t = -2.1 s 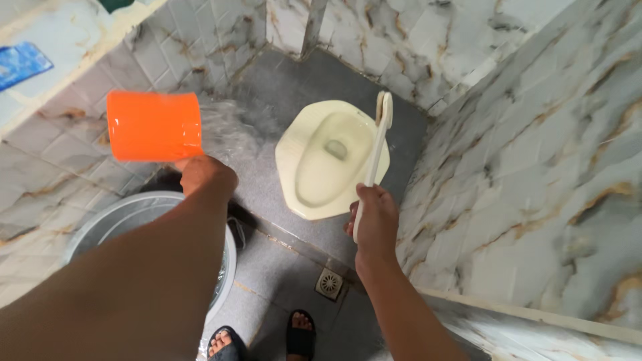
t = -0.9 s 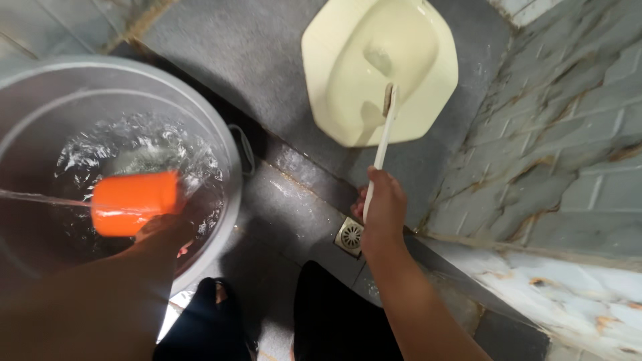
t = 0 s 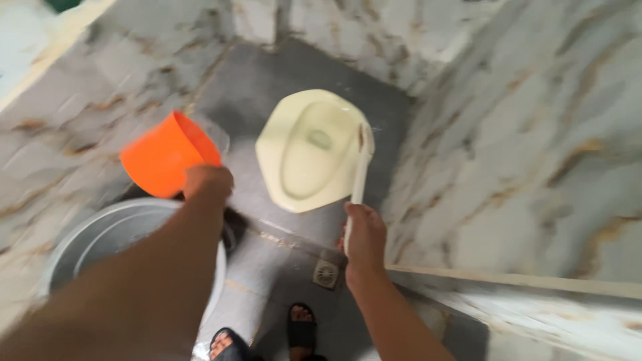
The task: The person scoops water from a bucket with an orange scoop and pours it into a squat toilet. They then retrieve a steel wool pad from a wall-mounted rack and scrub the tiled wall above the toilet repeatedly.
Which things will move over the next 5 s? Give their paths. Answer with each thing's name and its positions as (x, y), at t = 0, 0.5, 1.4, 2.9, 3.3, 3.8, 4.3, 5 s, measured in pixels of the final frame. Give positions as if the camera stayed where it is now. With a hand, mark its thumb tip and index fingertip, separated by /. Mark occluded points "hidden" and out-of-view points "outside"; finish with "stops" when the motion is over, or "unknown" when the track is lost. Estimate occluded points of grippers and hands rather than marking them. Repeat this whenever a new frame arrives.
orange plastic water scoop: (171, 155) (203, 11) (163, 275) (169, 72) outside (224, 145) (149, 285) (136, 291)
white long-handled toilet brush: (358, 185) (414, 176) (292, 231) (342, 193) (422, 131) (438, 169) (384, 245) (373, 272)
left hand: (222, 177)/(213, 174) (258, 94)/(231, 66) (190, 284)/(191, 296) (217, 109)/(204, 98) (310, 37)/outside (261, 177)/(258, 182) (145, 296)/(150, 301) (80, 287)/(94, 291)
right hand: (350, 205)/(346, 212) (400, 199)/(398, 200) (291, 250)/(288, 252) (336, 215)/(339, 214) (406, 147)/(404, 157) (428, 185)/(422, 197) (383, 254)/(384, 265) (373, 284)/(372, 289)

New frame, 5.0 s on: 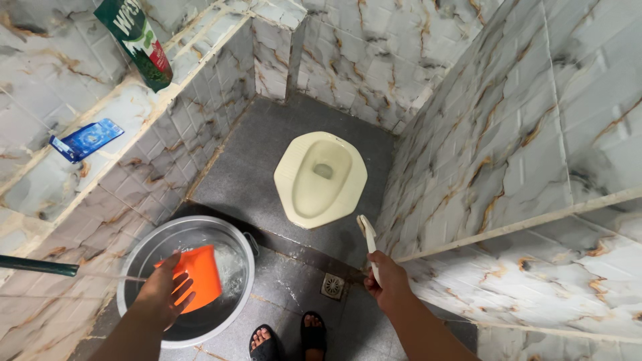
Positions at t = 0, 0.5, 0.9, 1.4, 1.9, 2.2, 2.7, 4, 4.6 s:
orange plastic water scoop: (195, 278) (212, 280) stops
white long-handled toilet brush: (371, 247) (362, 253) (339, 251) (319, 249) (336, 271) (352, 275) (328, 303) outside outside
left hand: (179, 256)/(182, 263) (252, 267)/(259, 263) (276, 266)/(280, 262) (229, 289)/(237, 284) (239, 311)/(244, 309) (283, 307)/(284, 303) (304, 326)/(305, 320) outside outside
right hand: (371, 254)/(371, 260) (361, 261)/(363, 270) (339, 257)/(343, 268) (322, 252)/(328, 259) (340, 270)/(346, 276) (358, 275)/(364, 281) (333, 301)/(340, 304) outside outside

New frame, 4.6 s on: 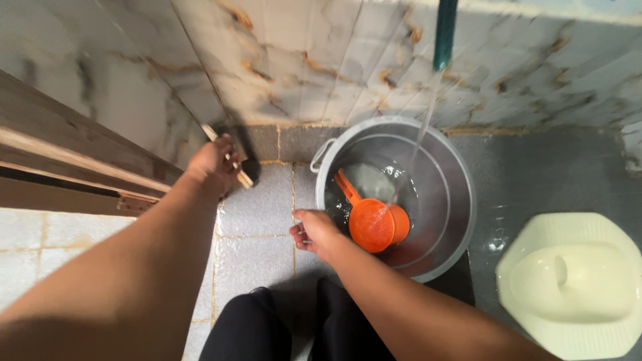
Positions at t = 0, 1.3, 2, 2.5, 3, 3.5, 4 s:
right hand: (295, 213)/(292, 215) (522, 28)/outside unknown

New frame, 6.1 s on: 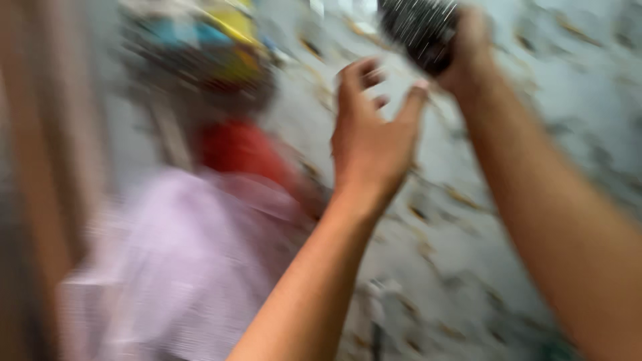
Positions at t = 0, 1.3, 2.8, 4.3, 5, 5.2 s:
left hand: (423, 90)/(376, 67) outside outside unknown

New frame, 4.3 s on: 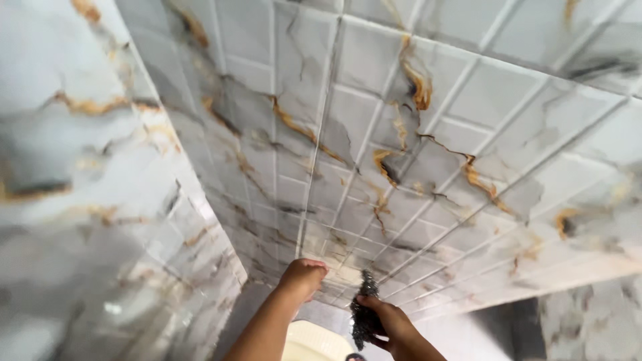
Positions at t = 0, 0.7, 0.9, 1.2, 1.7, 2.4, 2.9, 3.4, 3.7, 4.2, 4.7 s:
steel wool pad: (365, 313) (406, 340) (401, 339) (386, 339) (378, 335) (388, 320) (384, 312) (367, 312) (375, 315) (379, 320) (374, 314)
left hand: (325, 269)/(326, 269) (365, 304)/(367, 301) (371, 305)/(373, 303) (362, 306)/(364, 306) (352, 315)/(354, 314) (344, 305)/(347, 303) (339, 304)/(341, 301) (339, 306)/(341, 303) stops
right hand: (361, 300)/(359, 309) (404, 327)/(403, 335) (404, 328)/(401, 335) (391, 327)/(387, 335) (385, 328)/(381, 330) (399, 321)/(394, 317) (390, 314)/(390, 311) (383, 311)/(379, 308) (387, 314)/(384, 311) (388, 314)/(388, 311) (379, 309)/(387, 315)

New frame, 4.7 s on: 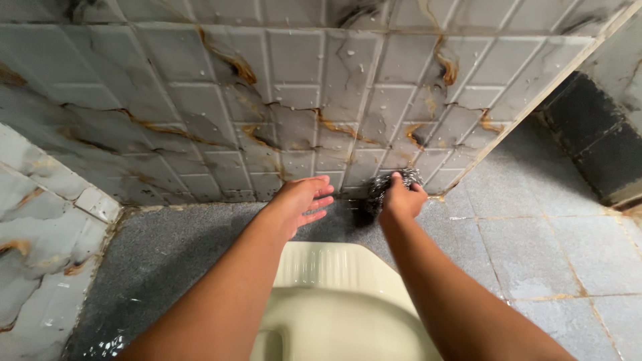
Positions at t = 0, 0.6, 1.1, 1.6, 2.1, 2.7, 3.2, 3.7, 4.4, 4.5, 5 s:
steel wool pad: (389, 190) (396, 196) (399, 203) (399, 206) (399, 199) (416, 207) (408, 204) (412, 206) (408, 197) (407, 199) (416, 205)
left hand: (321, 183)/(326, 179) (318, 177)/(322, 175) (324, 176)/(328, 174) (330, 180)/(335, 176) (328, 183)/(332, 179) (327, 179)/(333, 173) (336, 178)/(339, 173) stops
right hand: (398, 175)/(414, 184) (420, 180)/(417, 185) (419, 182)/(413, 187) (413, 184)/(408, 186) (415, 177)/(412, 179) (430, 183)/(424, 186) (428, 183)/(423, 186) (431, 182)/(427, 186) (428, 178)/(424, 180) (429, 181)/(424, 183) (430, 186)/(423, 188)

